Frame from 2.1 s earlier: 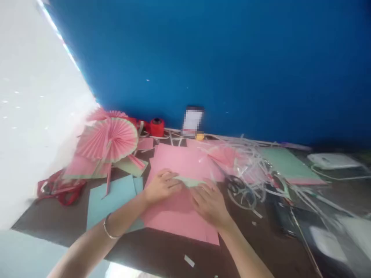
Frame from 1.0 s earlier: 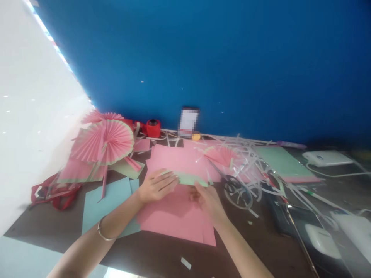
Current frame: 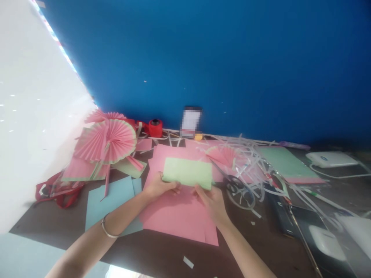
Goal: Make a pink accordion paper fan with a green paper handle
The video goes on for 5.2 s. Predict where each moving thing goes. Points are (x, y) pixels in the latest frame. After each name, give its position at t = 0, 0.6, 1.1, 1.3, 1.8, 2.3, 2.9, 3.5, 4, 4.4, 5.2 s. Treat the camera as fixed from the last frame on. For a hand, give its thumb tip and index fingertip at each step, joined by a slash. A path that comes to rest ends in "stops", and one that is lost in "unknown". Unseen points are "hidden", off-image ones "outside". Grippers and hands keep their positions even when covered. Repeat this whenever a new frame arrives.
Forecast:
light green paper sheet: (187, 172) (187, 180) (187, 182) (186, 184) (187, 184) (199, 176) (190, 173) (193, 175) stops
left hand: (181, 183)/(179, 185) (178, 183)/(176, 165) (179, 189)/(183, 190) (177, 190)/(182, 190) (175, 189)/(179, 189) (167, 169)/(172, 175) (176, 176)/(178, 174) (180, 179)/(181, 181) (181, 185)/(183, 178) (180, 180)/(180, 180) (179, 185)/(178, 174)
right hand: (195, 185)/(194, 194) (199, 189)/(191, 185) (197, 191)/(186, 190) (199, 191)/(188, 191) (204, 191)/(195, 190) (218, 186)/(210, 184) (194, 189)/(190, 184) (196, 190)/(190, 191) (193, 189)/(190, 190) (193, 190)/(190, 192) (207, 179)/(211, 176)

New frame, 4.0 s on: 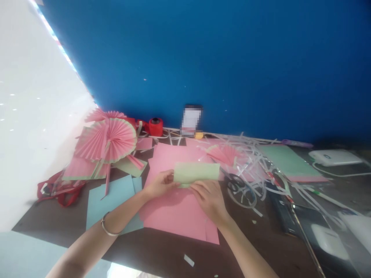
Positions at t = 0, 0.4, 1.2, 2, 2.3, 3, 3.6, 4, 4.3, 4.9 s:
light green paper sheet: (196, 174) (195, 174) (193, 174) (191, 163) (191, 163) (187, 191) (176, 171) (173, 167) (170, 163) (166, 158)
black-handled scissors: (228, 178) (228, 178) (228, 178) (228, 178) (228, 178) (228, 178) (227, 174) (234, 170) (229, 172) (211, 175)
left hand: (182, 184)/(183, 177) (181, 179)/(181, 179) (180, 183)/(179, 173) (176, 179)/(177, 166) (175, 179)/(176, 165) (184, 193)/(188, 185) (173, 174)/(175, 169) (170, 171)/(172, 165) (168, 170)/(169, 163) (168, 167)/(164, 157)
right hand: (194, 187)/(191, 188) (193, 189)/(191, 191) (208, 178)/(212, 175) (210, 177)/(212, 175) (208, 177)/(212, 174) (207, 178)/(205, 173) (232, 180)/(232, 177) (238, 175)/(241, 170) (234, 176)/(233, 172) (211, 180)/(216, 182)

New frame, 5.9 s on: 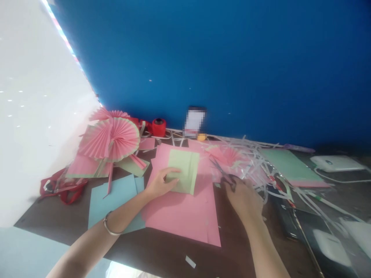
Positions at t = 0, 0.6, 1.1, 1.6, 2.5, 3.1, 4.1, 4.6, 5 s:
light green paper sheet: (182, 171) (174, 162) (168, 158) (174, 162) stops
black-handled scissors: (225, 176) (241, 176) (203, 189) (200, 190) stops
left hand: (177, 179)/(181, 173) (174, 172)/(172, 163) (169, 166)/(164, 155) (174, 172)/(170, 159) stops
right hand: (228, 181)/(232, 178) (238, 178)/(249, 173) (199, 193)/(207, 204) (198, 190)/(200, 202) (196, 190)/(198, 202) (196, 190)/(200, 203) (195, 189)/(204, 202) stops

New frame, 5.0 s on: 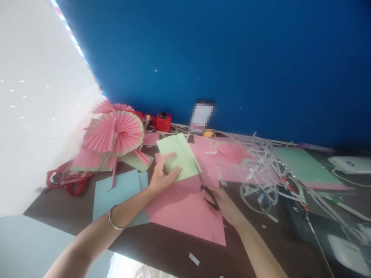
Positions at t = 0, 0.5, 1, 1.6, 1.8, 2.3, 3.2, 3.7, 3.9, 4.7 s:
light green paper sheet: (178, 157) (178, 157) (178, 157) (178, 157) (178, 157) (178, 157) (178, 157) (179, 158) (182, 161) (184, 166)
left hand: (178, 167)/(175, 155) (178, 168)/(175, 155) (178, 167)/(175, 155) (177, 167)/(174, 155) (178, 167)/(174, 155) (178, 167)/(174, 155) (177, 167)/(174, 155) (177, 165)/(175, 157) (179, 168)/(178, 160) (185, 176)/(185, 165)

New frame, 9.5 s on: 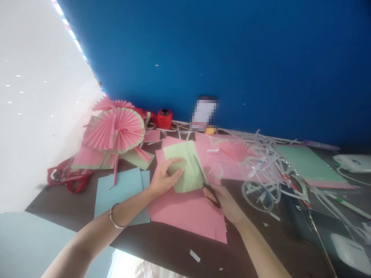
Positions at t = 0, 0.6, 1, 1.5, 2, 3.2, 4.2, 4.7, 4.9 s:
light green paper sheet: (184, 166) (184, 167) (184, 168) (185, 168) (185, 168) (184, 168) (183, 169) (187, 178) (189, 179)

